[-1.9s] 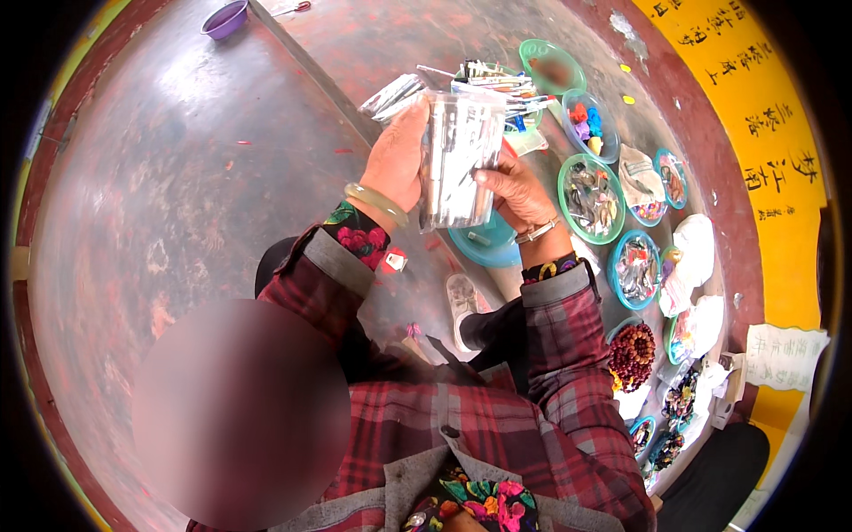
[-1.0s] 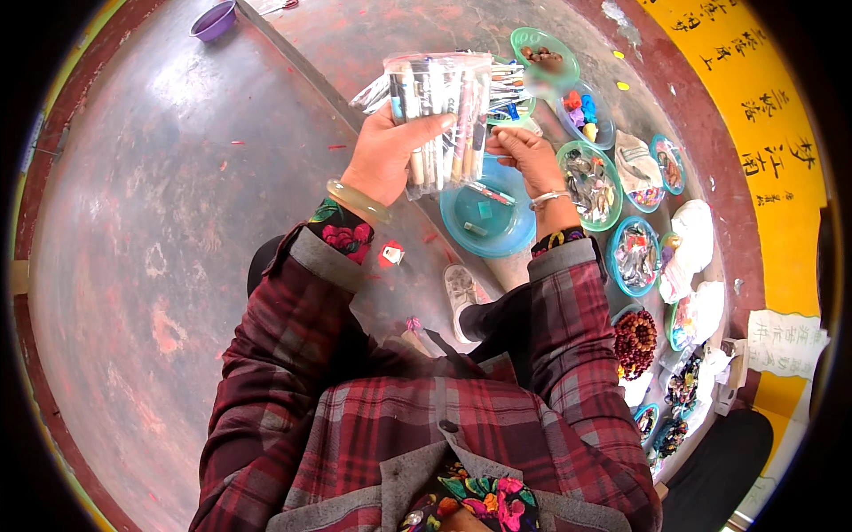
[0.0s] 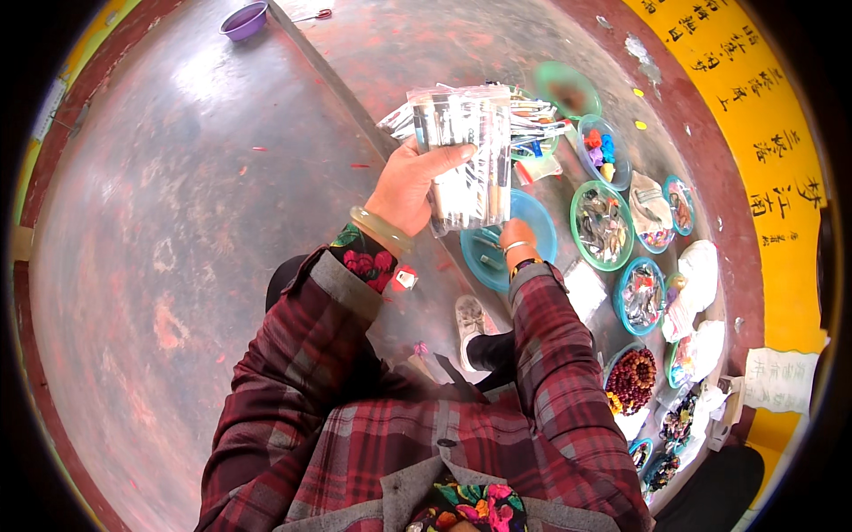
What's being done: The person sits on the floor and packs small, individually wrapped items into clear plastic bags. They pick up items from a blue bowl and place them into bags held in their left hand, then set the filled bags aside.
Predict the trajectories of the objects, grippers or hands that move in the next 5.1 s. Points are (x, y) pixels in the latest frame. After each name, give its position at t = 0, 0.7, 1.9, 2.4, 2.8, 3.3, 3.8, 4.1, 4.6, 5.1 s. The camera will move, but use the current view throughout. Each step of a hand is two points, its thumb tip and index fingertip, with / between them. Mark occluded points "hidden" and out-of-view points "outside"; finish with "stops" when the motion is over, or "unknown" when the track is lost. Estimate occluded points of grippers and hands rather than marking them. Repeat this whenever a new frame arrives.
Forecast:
clear plastic bag of pens: (465, 160) (491, 192) (500, 235) (498, 238) (498, 233) (498, 223) (499, 231) (502, 229) (500, 223) (470, 176)
pink wrapped pen: (495, 235) (605, 186) (616, 209) (604, 216) (583, 224) (562, 235) (570, 244) (564, 248) hidden hidden
left hand: (468, 150)/(476, 132) (497, 195)/(502, 175) (506, 233)/(514, 220) (508, 233)/(515, 224) (505, 222)/(512, 214) (503, 214)/(511, 206) (503, 216)/(511, 209) (501, 212)/(510, 206) (500, 202)/(509, 197) (471, 159)/(481, 149)
right hand: (506, 231)/(506, 231) (603, 169)/(599, 154) (598, 175)/(603, 152) (592, 180)/(596, 156) (573, 182)/(578, 162) (553, 184)/(554, 171) (573, 191)/(565, 182) (562, 194)/(554, 187) (575, 179)/(546, 185) (526, 192)/(524, 188)

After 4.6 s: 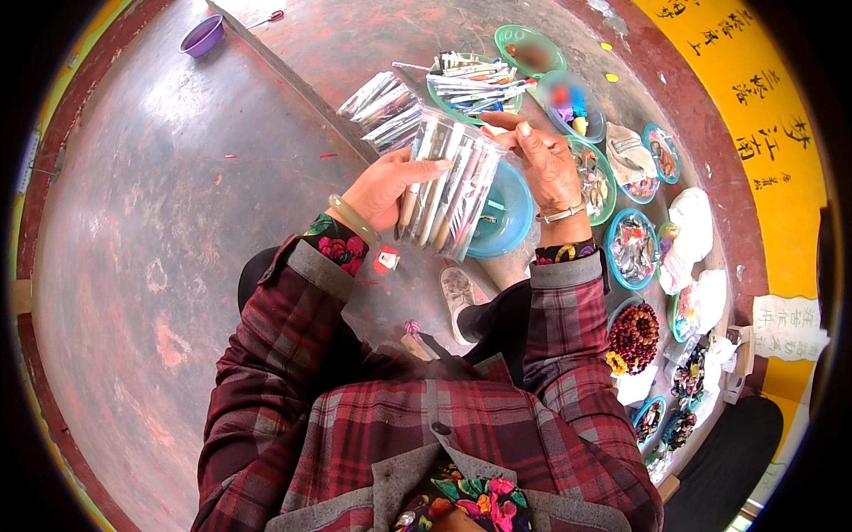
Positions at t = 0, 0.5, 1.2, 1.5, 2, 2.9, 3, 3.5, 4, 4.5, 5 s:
clear plastic bag of pens: (450, 185) (410, 143) (401, 130) (407, 136) (433, 173) (451, 198) (451, 199) (451, 202) (450, 200) (451, 195) (443, 183)
brown patterned wrapped pen: (474, 216) (474, 216) (461, 210) (454, 155) (519, 102) (534, 137) (529, 139) (491, 162) (461, 183) (444, 182) hidden
left hand: (444, 163)/(458, 157) (407, 126)/(419, 114) (385, 112)/(407, 100) (405, 128)/(410, 109) (439, 172)/(449, 152) (455, 192)/(466, 181) (455, 192)/(466, 182) (460, 193)/(469, 187) (454, 181)/(467, 178) (457, 177)/(466, 174) (449, 167)/(460, 162)
right hand: (522, 127)/(494, 139) (489, 154)/(487, 150) (479, 214)/(480, 209) (487, 161)/(488, 157) (577, 127)/(575, 118) (574, 113)/(574, 96) (566, 113)/(566, 95) (530, 123)/(526, 110) (490, 139)/(501, 124) (491, 134)/(498, 127) (485, 129)/(480, 133)

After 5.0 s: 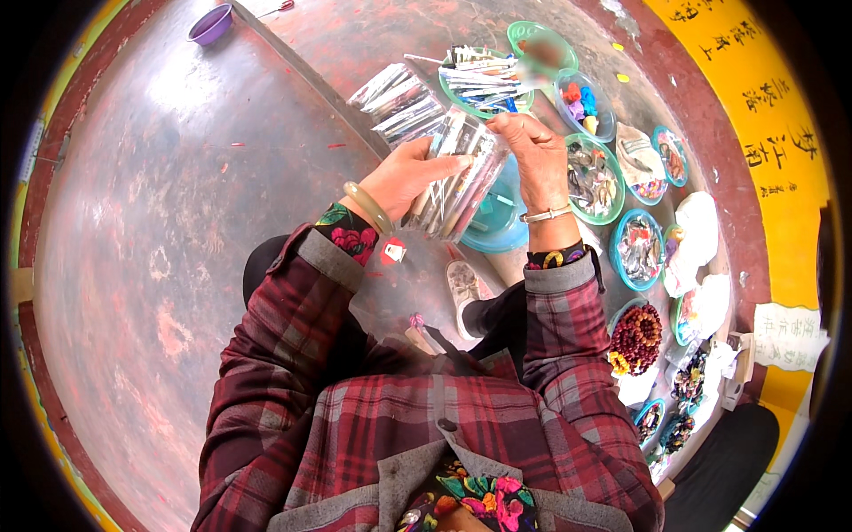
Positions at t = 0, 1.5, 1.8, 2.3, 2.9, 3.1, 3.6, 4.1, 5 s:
clear plastic bag of pens: (455, 176) (410, 120) (417, 125) (460, 168) (469, 190) (467, 192) (466, 197) (468, 200) (459, 182)
blue and white wrapped pen: (501, 198) (485, 188) (513, 137) (569, 127) (548, 127) (543, 131) (522, 142) (497, 161) (479, 162)
left hand: (462, 160)/(472, 155) (401, 99)/(417, 92) (413, 104)/(424, 99) (463, 158)/(469, 152) (476, 187)/(480, 181) (476, 192)/(478, 186) (476, 189)/(479, 186) (471, 181)/(481, 180) (462, 155)/(473, 159)
right hand: (499, 122)/(494, 127) (488, 191)/(487, 186) (516, 129)/(511, 118) (606, 119)/(591, 109) (577, 112)/(575, 95) (573, 113)/(569, 99) (547, 126)/(544, 115) (517, 139)/(520, 123) (505, 126)/(492, 134)

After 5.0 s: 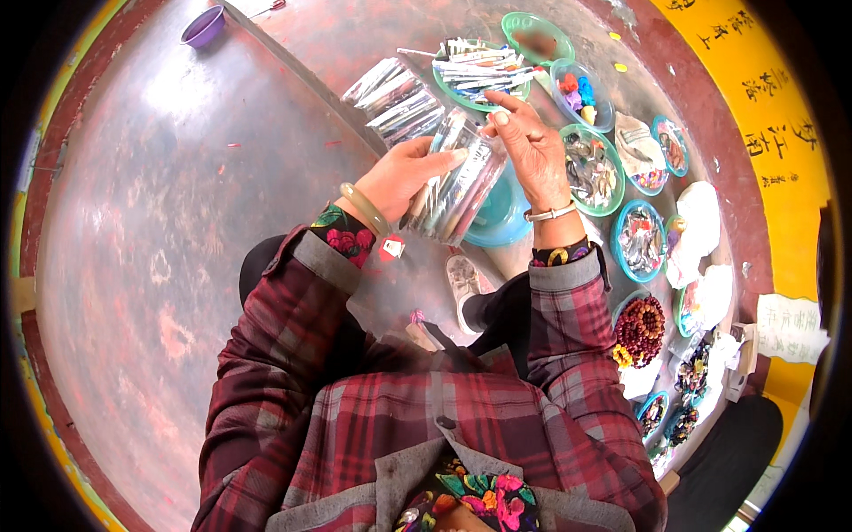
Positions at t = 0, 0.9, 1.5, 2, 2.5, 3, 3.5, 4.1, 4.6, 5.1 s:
clear plastic bag of pens: (454, 178) (408, 119) (373, 99) (406, 109) (427, 109) (438, 116) (455, 138) (522, 169) (503, 202) (489, 246)
small white wrapped item: (472, 219) (472, 219) (466, 189) (503, 118) (543, 114) (633, 211) hidden hidden hidden hidden
left hand: (456, 151)/(468, 155) (409, 102)/(407, 86) (367, 84)/(373, 72) (384, 90)/(396, 81) (394, 94)/(407, 86) (395, 96)/(408, 87) (422, 114)/(432, 105) (492, 196)/(506, 127) (480, 232)/(499, 186) (473, 253)/(485, 225)
right hand: (500, 120)/(486, 128) (475, 162)/(477, 159) (464, 188)/(464, 180) (515, 137)/(510, 110) (537, 125)/(534, 108) (632, 206)/(624, 211) (588, 256)/(584, 256) (490, 215)/(499, 162) (484, 240)/(489, 200) (497, 233)/(486, 223)

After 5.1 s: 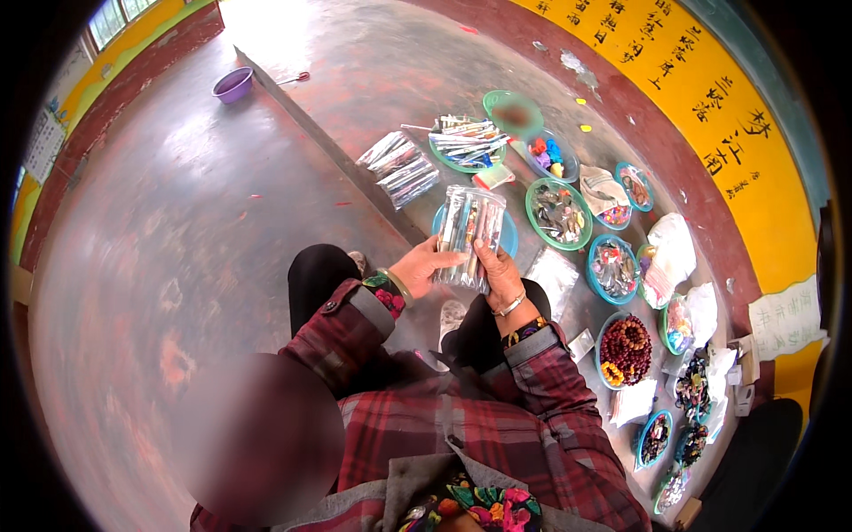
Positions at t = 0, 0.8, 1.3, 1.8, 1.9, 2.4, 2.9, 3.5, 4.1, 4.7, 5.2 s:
clear plastic bag of pens: (470, 237) (371, 175) (406, 178) (427, 189) (425, 194) stops
translucent blue plastic basin: (477, 231) (477, 231) (477, 231) (477, 231) (477, 231) (477, 231) (477, 231) (471, 234) (531, 216) (583, 346) (533, 430)
left hand: (460, 253)/(468, 237) (363, 198)/(368, 177) (391, 197)/(392, 184) (419, 205)/(418, 196) (416, 208)/(414, 196) (392, 179)/(387, 188) (455, 210)/(453, 210) (444, 250)/(440, 249) (485, 232)/(485, 227) (500, 247)/(501, 241) (479, 259)/(481, 257)
right hand: (477, 240)/(470, 240) (453, 261)/(436, 257) (430, 290)/(422, 293) (446, 295)/(440, 299) (446, 296)/(440, 299) (445, 291)/(437, 294) (459, 313)/(458, 314) (503, 317)/(506, 310) (543, 283)/(550, 277) (580, 384)/(577, 383) (535, 458)/(530, 459)

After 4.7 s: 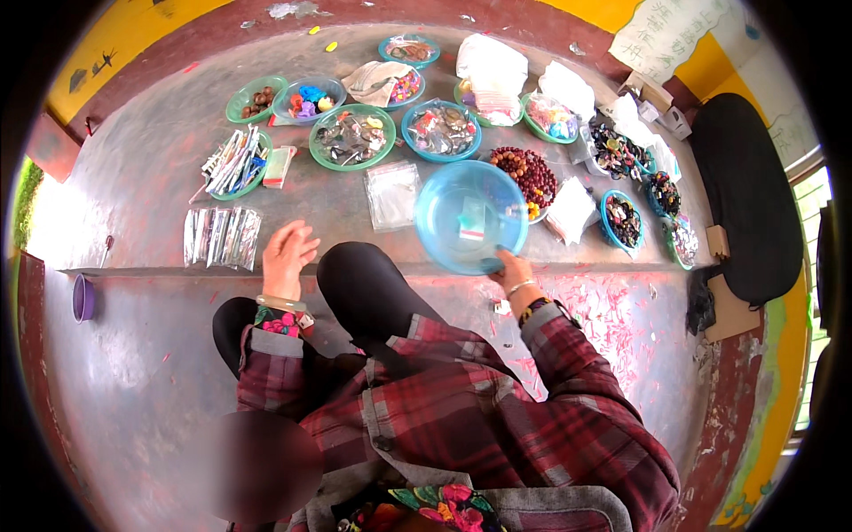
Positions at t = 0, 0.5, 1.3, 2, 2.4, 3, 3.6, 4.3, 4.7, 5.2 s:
translucent blue plastic basin: (471, 217) (511, 310) (528, 313) (506, 301) (454, 242) (451, 226) (447, 235) (447, 234) (471, 227) (489, 221)
left hand: (300, 230)/(302, 221) (304, 249)/(308, 244) (313, 267)/(318, 264) (310, 264)/(316, 261) (300, 267)/(307, 263) (299, 270)/(306, 269) (311, 271)/(318, 270) (308, 264)/(314, 265) (314, 264)/(319, 263) (295, 273)/(301, 274)
right hand: (499, 249)/(497, 249) (535, 329)/(533, 333) (527, 333)/(523, 331) (521, 329)/(512, 327) (485, 269)/(481, 271) (508, 228)/(498, 234) (524, 209)/(524, 207) (482, 234)/(481, 241) (512, 235)/(517, 239) (522, 232)/(521, 240)

